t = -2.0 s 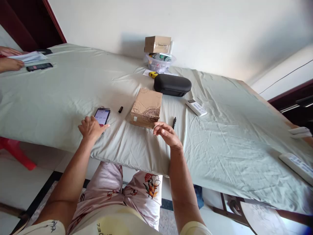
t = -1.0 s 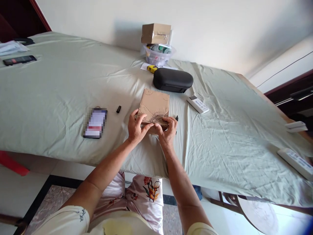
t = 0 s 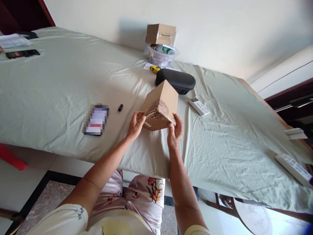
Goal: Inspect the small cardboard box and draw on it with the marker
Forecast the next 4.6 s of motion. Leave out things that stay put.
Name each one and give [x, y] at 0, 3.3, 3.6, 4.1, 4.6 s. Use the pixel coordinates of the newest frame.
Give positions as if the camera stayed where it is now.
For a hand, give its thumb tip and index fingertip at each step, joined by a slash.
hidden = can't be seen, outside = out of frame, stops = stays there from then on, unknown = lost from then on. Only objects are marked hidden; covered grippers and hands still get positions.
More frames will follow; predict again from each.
small cardboard box with marker doodles: [159, 106] [158, 107] [160, 107] [160, 107] [156, 112]
right hand: [170, 123]/[173, 113] [152, 126]/[156, 123] [163, 122]/[169, 117] [182, 120]/[180, 121] [179, 120]/[177, 121]

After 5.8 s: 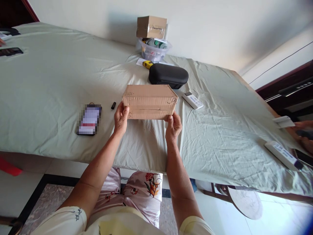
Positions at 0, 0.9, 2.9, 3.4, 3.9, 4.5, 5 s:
left hand: [126, 107]/[128, 101] [145, 120]/[127, 102] unknown

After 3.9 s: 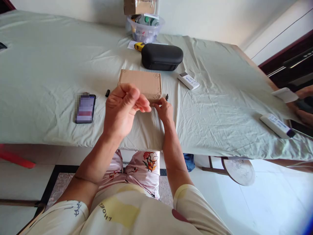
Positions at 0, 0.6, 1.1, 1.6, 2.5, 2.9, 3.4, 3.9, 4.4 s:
left hand: [141, 82]/[133, 94] [135, 95]/[122, 85] [142, 99]/[127, 92] [126, 98]/[116, 90] [132, 101]/[118, 91] [138, 103]/[117, 90] [132, 96]/[114, 87] [121, 95]/[119, 93] [126, 102]/[123, 99]

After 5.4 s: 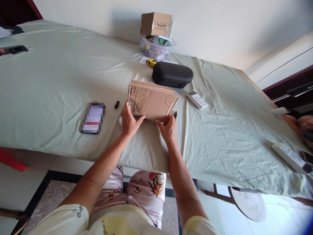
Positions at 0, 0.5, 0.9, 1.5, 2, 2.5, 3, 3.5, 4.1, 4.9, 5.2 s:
left hand: [143, 117]/[127, 101] [140, 113]/[123, 99] [141, 115]/[132, 104] [149, 120]/[137, 105] [147, 117]/[136, 104] [147, 116]/[143, 106] [151, 119]/[141, 110] [144, 115]/[140, 108] [143, 117]/[135, 105] [146, 120]/[135, 112] [145, 120]/[135, 113]
right hand: [156, 120]/[164, 118] [156, 120]/[161, 125] [151, 121]/[153, 126] [162, 116]/[171, 108] [155, 117]/[161, 109] [169, 118]/[179, 108] [155, 119]/[163, 115] [163, 116]/[162, 117] [157, 122]/[160, 121] [148, 120]/[160, 122] [150, 121]/[160, 122]

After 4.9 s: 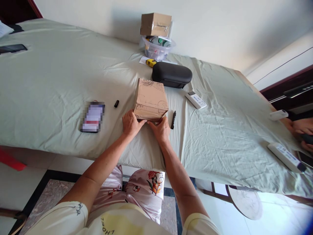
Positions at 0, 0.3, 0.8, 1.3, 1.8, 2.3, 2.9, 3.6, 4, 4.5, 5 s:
small cardboard box with marker doodles: [151, 100] [151, 100] [149, 97] [150, 97] [149, 97] [147, 95] [154, 100] [158, 97] [152, 99] [154, 100] [151, 97]
left hand: [145, 120]/[135, 112] [144, 119]/[135, 112] [142, 112]/[130, 101] [141, 112]/[137, 109] [141, 111]/[138, 114] [136, 110]/[135, 111] [134, 113]/[135, 109] [141, 111]/[137, 107] [143, 112]/[133, 101] [147, 117]/[135, 104] [145, 114]/[133, 103]
right hand: [148, 120]/[159, 122] [149, 120]/[160, 122] [153, 121]/[153, 123] [148, 121]/[148, 124] [150, 119]/[155, 119] [156, 117]/[157, 117] [157, 118]/[162, 112] [166, 116]/[167, 115] [159, 117]/[161, 117] [150, 119]/[160, 119] [156, 118]/[161, 118]

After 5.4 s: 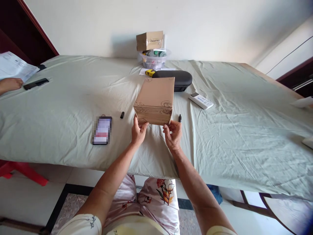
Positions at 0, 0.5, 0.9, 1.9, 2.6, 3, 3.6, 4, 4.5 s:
small cardboard box with marker doodles: [155, 101] [156, 106] [155, 107] [158, 110] [164, 110] [164, 108] [159, 112] [157, 110] [155, 109]
left hand: [149, 121]/[140, 113] [150, 122]/[137, 111] [156, 127]/[135, 112] [153, 125]/[137, 111] [149, 124]/[145, 109] [135, 119]/[142, 109] [143, 119]/[138, 113] [145, 123]/[138, 117] [141, 122]/[136, 120]
right hand: [165, 125]/[169, 122] [162, 127]/[165, 123] [155, 128]/[156, 126] [156, 127]/[159, 127] [183, 119]/[189, 115] [183, 119]/[183, 119] [175, 119]/[176, 121] [167, 125]/[170, 123] [163, 126]/[170, 119]

